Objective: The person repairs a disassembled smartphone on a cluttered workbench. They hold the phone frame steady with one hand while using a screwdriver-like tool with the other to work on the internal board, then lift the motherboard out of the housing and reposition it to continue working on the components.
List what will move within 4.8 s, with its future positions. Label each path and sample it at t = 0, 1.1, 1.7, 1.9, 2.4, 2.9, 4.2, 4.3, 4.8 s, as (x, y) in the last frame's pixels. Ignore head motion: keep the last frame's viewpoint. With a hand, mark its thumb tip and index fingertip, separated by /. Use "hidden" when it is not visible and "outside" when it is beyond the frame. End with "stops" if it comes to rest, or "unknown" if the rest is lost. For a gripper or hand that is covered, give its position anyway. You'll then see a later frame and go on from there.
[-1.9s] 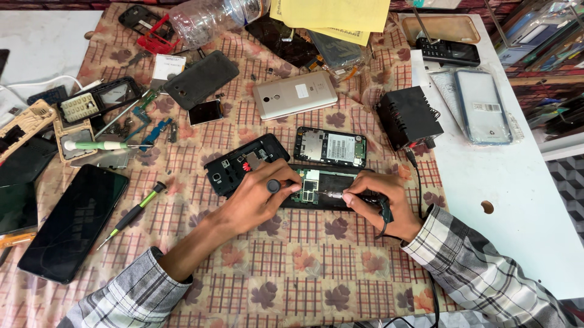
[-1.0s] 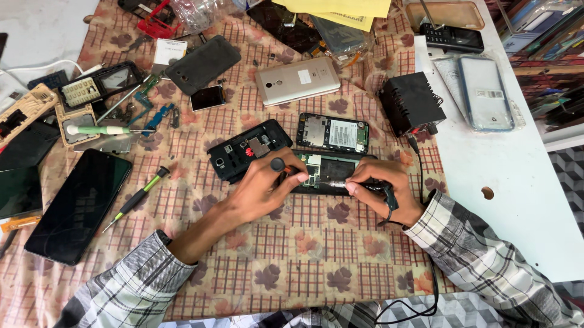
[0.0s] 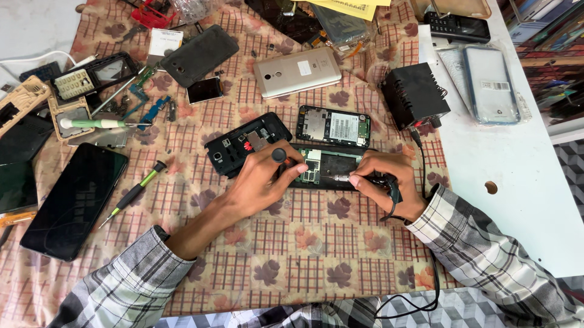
black corded soldering iron: (374, 179) (367, 188) (365, 187) (365, 187) (369, 179) stops
right hand: (347, 175)/(352, 176) (343, 186)/(348, 184) (339, 188)/(349, 185) (340, 188)/(350, 185) (346, 180)/(354, 183) stops

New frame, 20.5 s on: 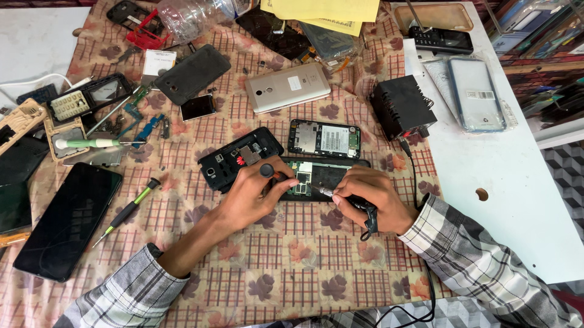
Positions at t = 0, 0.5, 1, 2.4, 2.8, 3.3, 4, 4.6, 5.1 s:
right hand: (335, 198)/(343, 199) (337, 197)/(345, 198) (337, 198)/(346, 198) (336, 199)/(343, 201) (335, 199)/(344, 201) (336, 199)/(344, 201) (338, 197)/(346, 199) (340, 187)/(347, 188) (340, 187)/(346, 188)

